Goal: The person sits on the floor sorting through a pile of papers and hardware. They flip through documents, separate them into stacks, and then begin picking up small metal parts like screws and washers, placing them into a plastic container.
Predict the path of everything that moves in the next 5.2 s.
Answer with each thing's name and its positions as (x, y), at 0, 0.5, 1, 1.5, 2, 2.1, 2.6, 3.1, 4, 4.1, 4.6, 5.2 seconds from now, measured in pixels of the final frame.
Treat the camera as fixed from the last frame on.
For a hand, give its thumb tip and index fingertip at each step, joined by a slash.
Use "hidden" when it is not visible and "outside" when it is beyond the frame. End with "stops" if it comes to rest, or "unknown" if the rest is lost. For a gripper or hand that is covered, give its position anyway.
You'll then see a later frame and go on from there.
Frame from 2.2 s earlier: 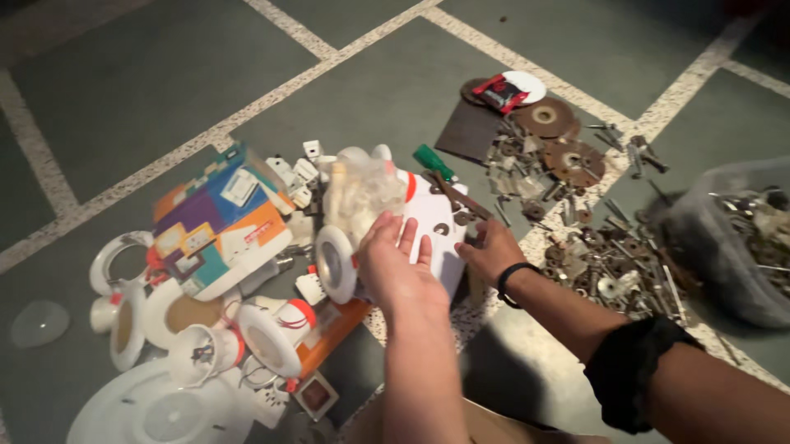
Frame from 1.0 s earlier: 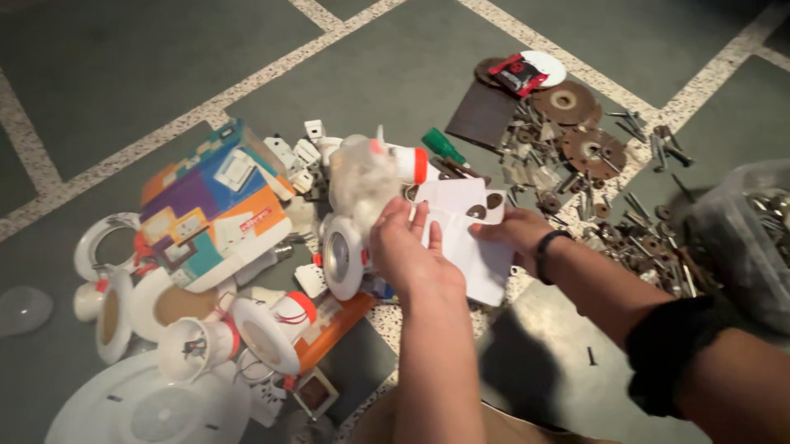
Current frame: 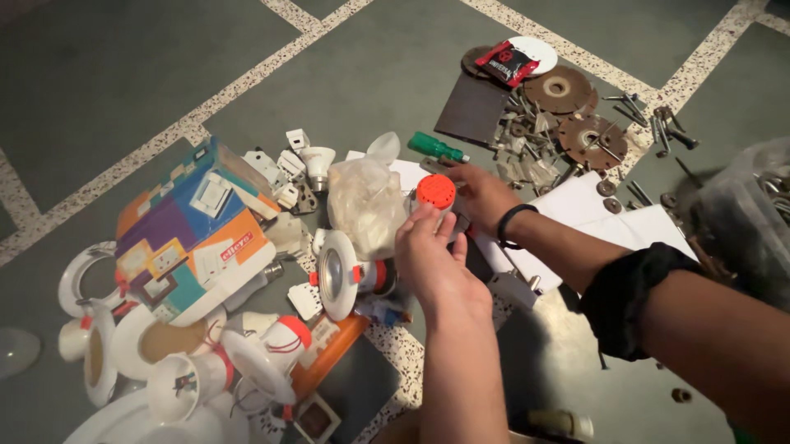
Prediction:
long white envelope: (401, 171) (387, 167) (396, 161) (428, 192) (717, 233) (777, 269) (732, 355) outside outside outside stops
white downlight with orange cap: (434, 200) (417, 290) stops
left hand: (426, 218)/(425, 206) (423, 224)/(424, 208) (431, 223)/(433, 210) (441, 224)/(440, 213) (659, 277)/(642, 281) (717, 306)/(708, 318) (698, 396)/(674, 395) outside outside outside outside (638, 379)/(635, 320)
right hand: (462, 200)/(448, 182) (434, 203)/(426, 165) (439, 185)/(439, 160) (473, 211)/(470, 200) (756, 254)/(741, 239) outside outside outside outside outside outside (761, 437)/(758, 398)

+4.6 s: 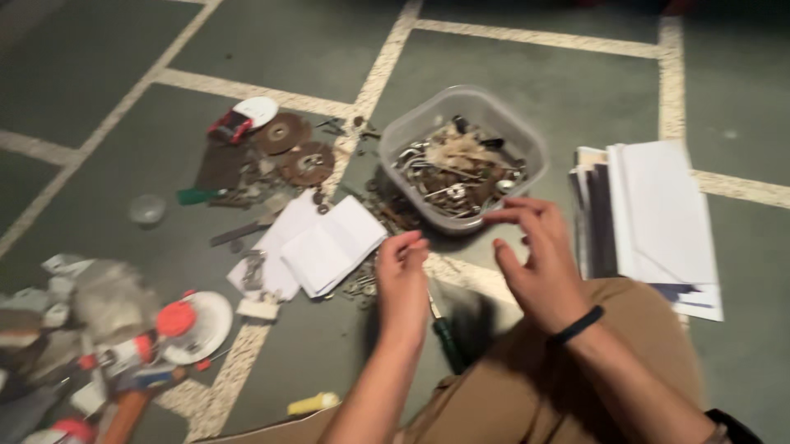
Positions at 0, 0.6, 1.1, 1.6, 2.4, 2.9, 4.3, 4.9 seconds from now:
folded white paper bundle: (333, 245) (333, 245) (333, 245) (349, 280) (386, 271) (507, 210) (621, 216) (621, 216)
left hand: (417, 247)/(417, 237) (322, 312)/(296, 275) (311, 291)/(305, 272) (308, 297)/(319, 298) (319, 301)/(328, 307) (370, 306)/(327, 258) (293, 263)/(307, 222) (189, 265)/(208, 260)
right hand: (499, 249)/(491, 222) (390, 310)/(374, 288) (390, 301)/(382, 276) (400, 273)/(393, 261) (425, 255)/(420, 257) (564, 210)/(560, 215) (300, 277)/(291, 239) (267, 257)/(240, 236)

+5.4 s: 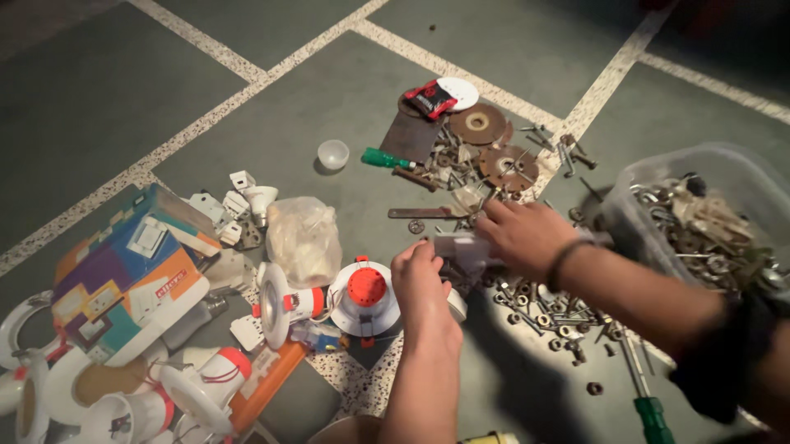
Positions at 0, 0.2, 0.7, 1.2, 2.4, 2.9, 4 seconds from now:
long white envelope: (481, 250) (523, 315) (600, 345) (633, 353) (713, 376) outside hidden
left hand: (428, 248)/(426, 242) (464, 272)/(468, 286) (492, 324)/(459, 320) (507, 346)/(503, 335) (534, 341)/(516, 306) (654, 353)/(642, 302) outside
right hand: (494, 258)/(487, 232) (540, 340)/(534, 306) (698, 356)/(683, 331) (675, 356)/(675, 323) (703, 335)/(688, 340) outside outside

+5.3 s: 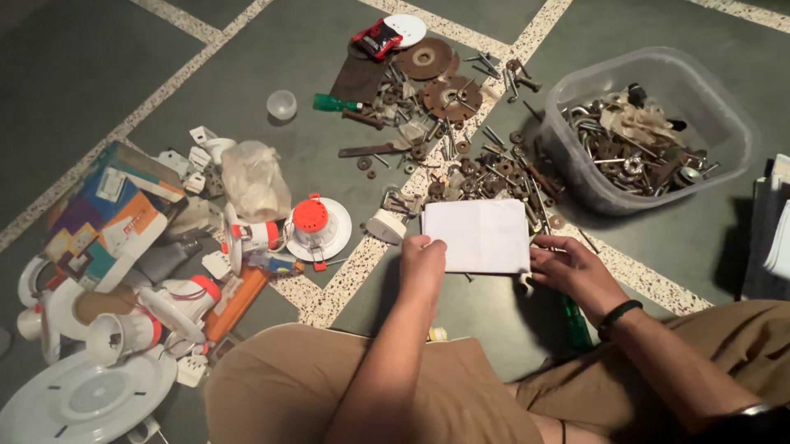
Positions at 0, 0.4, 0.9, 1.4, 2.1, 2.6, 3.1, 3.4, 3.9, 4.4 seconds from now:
creased folded white paper: (476, 236) (510, 233) (531, 218) (530, 214) (525, 222) stops
yellow tube with white cap: (437, 334) (437, 334) (451, 312) (464, 293) (411, 258) (365, 256) stops
left hand: (443, 246)/(432, 239) (449, 242)/(455, 242) (440, 314)/(447, 287) (452, 304)/(454, 280) (471, 254)/(458, 228) (475, 256)/(463, 227) (475, 258)/(464, 229) stops
right hand: (544, 260)/(538, 243) (543, 260)/(537, 249) (562, 249)/(560, 235) stops

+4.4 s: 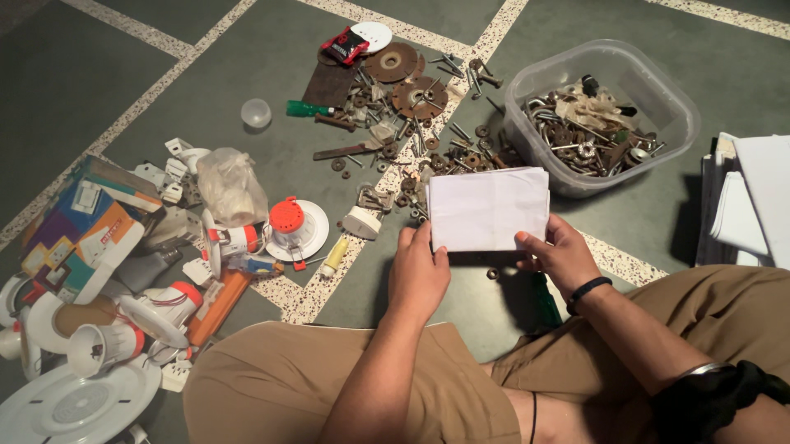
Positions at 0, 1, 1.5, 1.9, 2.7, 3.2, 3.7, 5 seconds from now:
creased folded white paper: (489, 210) (595, 142) outside outside outside stops
left hand: (443, 249)/(432, 224) (468, 241)/(457, 189) (737, 244)/(760, 178) outside (716, 167)/(719, 145) (445, 182)/(464, 176) (363, 222)/(345, 220) (421, 257)/(423, 228)
right hand: (521, 234)/(519, 222) (612, 194)/(611, 188) outside outside (643, 217)/(634, 199) (585, 241)/(580, 231) (508, 262)/(499, 242) (518, 241)/(514, 217)

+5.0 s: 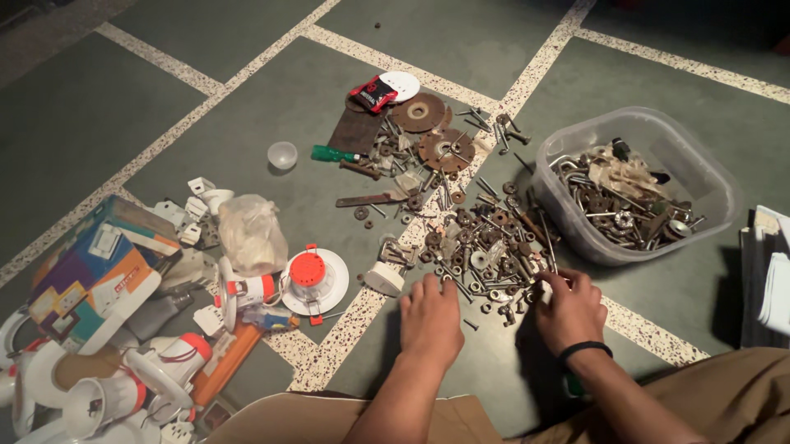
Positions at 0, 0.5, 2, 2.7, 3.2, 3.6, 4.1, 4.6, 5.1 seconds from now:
handful of screws and washers: (525, 300) (512, 305) (523, 295) (645, 231) (632, 231) (628, 230) (635, 218) hidden hidden
left hand: (446, 321)/(449, 290) (469, 332)/(478, 318) (503, 311)/(505, 305) (635, 295)/(635, 235) (648, 304)/(648, 243) (645, 306)/(647, 245) (646, 298)/(638, 238) (586, 287)/(593, 259) (479, 318)/(485, 301)
right hand: (545, 305)/(540, 280) (516, 306)/(523, 299) (534, 305)/(533, 299) (685, 232)/(686, 227) (651, 238)/(631, 222) (652, 236)/(618, 222) (649, 241)/(644, 209) (641, 253)/(629, 238) (546, 321)/(528, 297)

